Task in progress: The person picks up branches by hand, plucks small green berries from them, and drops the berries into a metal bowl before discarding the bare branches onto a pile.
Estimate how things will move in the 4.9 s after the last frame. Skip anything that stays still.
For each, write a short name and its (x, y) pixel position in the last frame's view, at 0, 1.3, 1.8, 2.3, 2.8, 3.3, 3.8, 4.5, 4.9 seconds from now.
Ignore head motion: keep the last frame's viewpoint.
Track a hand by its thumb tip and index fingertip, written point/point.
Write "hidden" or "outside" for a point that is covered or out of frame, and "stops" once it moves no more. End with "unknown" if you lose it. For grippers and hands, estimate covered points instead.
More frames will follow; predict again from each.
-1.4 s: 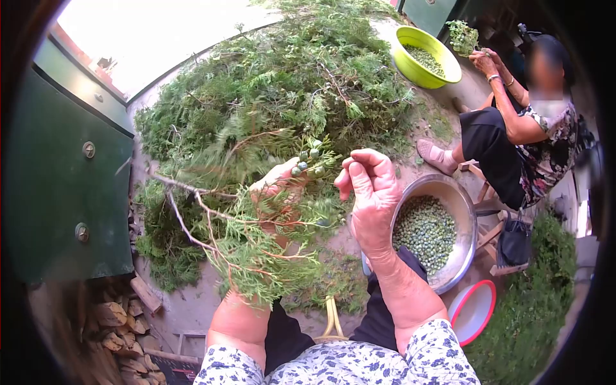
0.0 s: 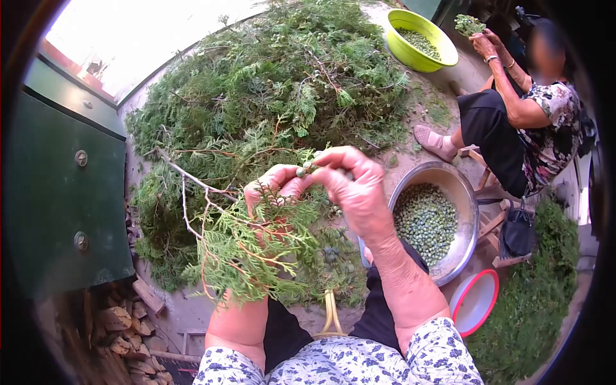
green cypress branch with berries: (260, 212) (266, 209) (271, 209) (272, 209) (271, 208) (274, 208) (281, 207) (282, 210) (279, 213)
left hand: (303, 180)/(303, 174) (317, 177)/(313, 167) (324, 182)/(321, 178) (313, 176)/(310, 174) (303, 169)/(303, 167) (309, 171)/(309, 172) (306, 171)/(309, 170) (299, 164)/(302, 167) (305, 163)/(308, 165)
right hand: (316, 175)/(318, 168) (330, 164)/(329, 158) (333, 159)/(328, 167) (353, 150)/(343, 148) (317, 173)/(313, 167) (317, 179)/(318, 177) (349, 154)/(332, 155) (432, 147)/(431, 144) (464, 181)/(473, 180)

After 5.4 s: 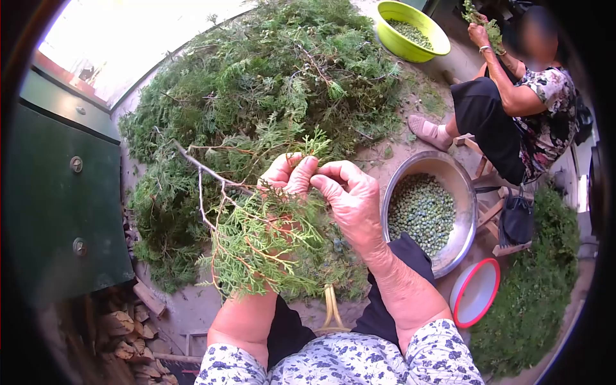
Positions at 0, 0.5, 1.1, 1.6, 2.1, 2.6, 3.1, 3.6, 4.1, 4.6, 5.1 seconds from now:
green cypress branch with berries: (269, 204) (283, 208) (329, 234) (317, 312) (353, 338) (360, 345) (349, 345) (351, 341) (350, 347) (341, 348) (342, 348)
left hand: (309, 158)/(308, 160) (284, 148)/(291, 153) (307, 126)/(311, 124) (269, 210)/(271, 208) (361, 319)/(368, 296) (366, 329)/(368, 320) (358, 325)/(353, 315) (363, 328)/(361, 318) (367, 333)/(364, 326) (362, 330)/(362, 325) (364, 328)/(364, 327)
right hand: (314, 179)/(318, 172) (409, 167)/(407, 162) (469, 220)/(465, 209) (391, 318)/(388, 305) (380, 315)/(374, 305) (384, 323)/(377, 312) (370, 335)/(376, 319) (371, 332)/(375, 319) (372, 326)/(369, 320) (408, 296)/(404, 288) (394, 332)/(405, 318)

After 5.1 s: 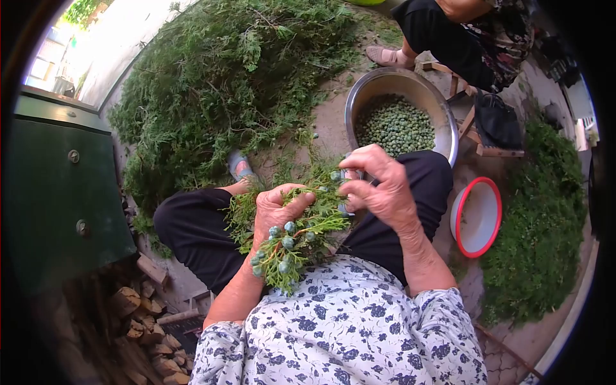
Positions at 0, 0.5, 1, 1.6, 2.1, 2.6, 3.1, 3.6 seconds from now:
left hand: (310, 195)/(312, 197) (303, 189)/(304, 190) (311, 194)/(311, 193) (314, 206)/(312, 200) (312, 211)/(301, 178) (308, 207)/(307, 193) (309, 202)/(305, 208) (302, 200)/(303, 204)
right hand: (341, 190)/(346, 168) (349, 173)/(345, 166) (320, 193)/(317, 186) (385, 141)/(386, 126) (318, 160)/(318, 151) (298, 210)/(295, 193) (376, 124)/(372, 111) (321, 159)/(314, 146)

